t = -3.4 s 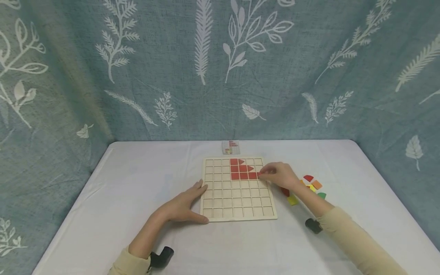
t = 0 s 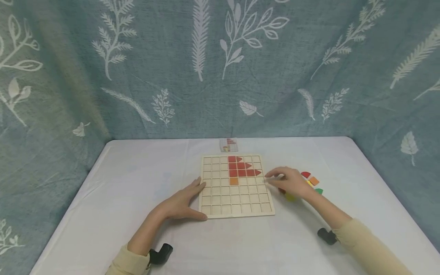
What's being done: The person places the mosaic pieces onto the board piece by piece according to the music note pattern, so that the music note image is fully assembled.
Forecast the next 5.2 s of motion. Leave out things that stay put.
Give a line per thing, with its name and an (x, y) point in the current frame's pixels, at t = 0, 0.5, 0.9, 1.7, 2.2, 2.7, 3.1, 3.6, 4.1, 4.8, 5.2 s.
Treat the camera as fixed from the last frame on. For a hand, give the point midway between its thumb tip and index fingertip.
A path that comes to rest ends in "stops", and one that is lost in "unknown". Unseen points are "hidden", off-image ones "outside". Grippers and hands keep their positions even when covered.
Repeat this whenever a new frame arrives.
light green square tile: (291, 183) (291, 183) (290, 183) (259, 183) (237, 190) stops
orange square tile: (298, 179) (298, 179) (298, 179) (298, 179) (298, 179) (298, 179) (298, 179) (298, 179) (298, 177) (293, 178) (285, 177)
right hand: (257, 178) (280, 181) (278, 181) (250, 182) (228, 189) (227, 189) (229, 187) (255, 181) (286, 175) (281, 176) (274, 176)

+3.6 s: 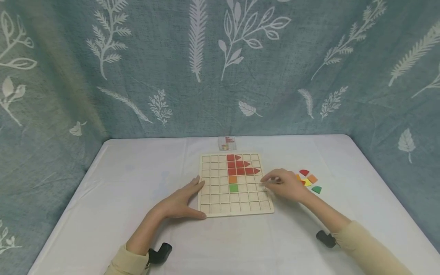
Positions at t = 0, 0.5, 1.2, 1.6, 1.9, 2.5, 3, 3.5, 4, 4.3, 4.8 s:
orange square tile: (297, 178) (296, 178) (291, 179) (283, 178) (260, 185) (234, 197) stops
right hand: (253, 182) (284, 176) (280, 177) (272, 177) (252, 184) (227, 197) (227, 196) (255, 187) (272, 186) stops

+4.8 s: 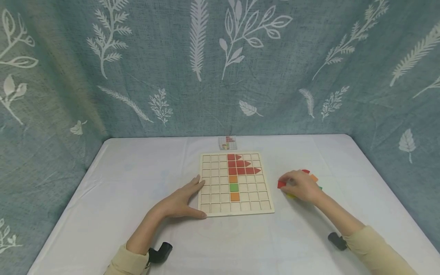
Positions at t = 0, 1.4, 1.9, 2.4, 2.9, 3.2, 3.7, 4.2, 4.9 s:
red quarter-circle tile: (281, 185) (237, 207) stops
yellow square tile: (291, 195) (291, 195) (291, 195) (291, 195) (291, 195) (291, 199) (277, 195) (239, 196) (223, 199)
right hand: (271, 183) (226, 206) (224, 207) (233, 202) (273, 197) (277, 197) (266, 194) (228, 196) (215, 199)

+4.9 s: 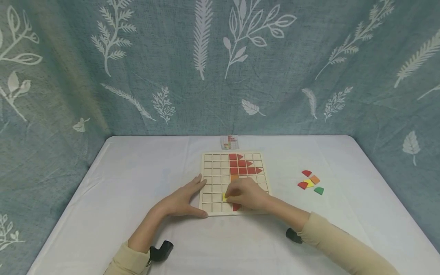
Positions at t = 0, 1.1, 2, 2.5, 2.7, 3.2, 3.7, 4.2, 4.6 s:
yellow square tile: (309, 183) (309, 183) (308, 182) (297, 179) (282, 180) (239, 198) (227, 207) stops
right hand: (217, 197) (234, 188) (295, 180) (286, 177) (272, 178) (231, 198) (219, 206) (227, 197) (275, 178)

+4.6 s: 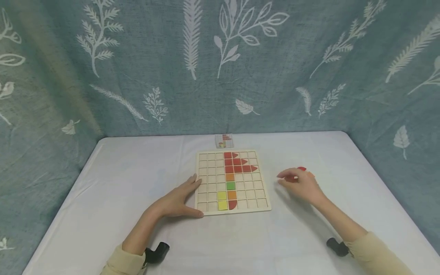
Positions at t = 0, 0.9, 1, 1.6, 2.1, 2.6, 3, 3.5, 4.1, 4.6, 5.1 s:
orange square tile: (303, 178) (292, 176) (274, 179) (220, 198) (210, 200) stops
green quarter-circle tile: (313, 190) (313, 190) (313, 190) (313, 190) (313, 190) (313, 190) (309, 187) (305, 184) (285, 181) (249, 187) (222, 201)
right hand: (268, 178) (281, 175) (264, 178) (211, 197) (202, 200) (253, 188) (301, 191) (294, 185) (277, 181) (242, 187) (216, 200)

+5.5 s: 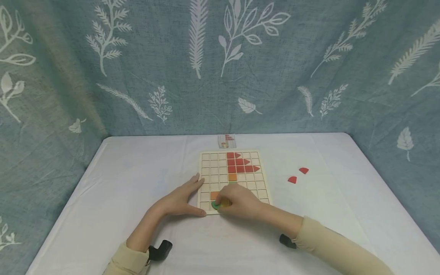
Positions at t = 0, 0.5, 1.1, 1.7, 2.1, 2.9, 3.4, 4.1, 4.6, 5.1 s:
red quarter-circle tile: (292, 180) (292, 180) (292, 180) (292, 180) (285, 178) (227, 185) (224, 185) stops
right hand: (209, 205) (208, 205) (248, 184) (283, 178) (275, 177) (219, 186) (214, 185) (249, 170) (292, 169) (288, 169)

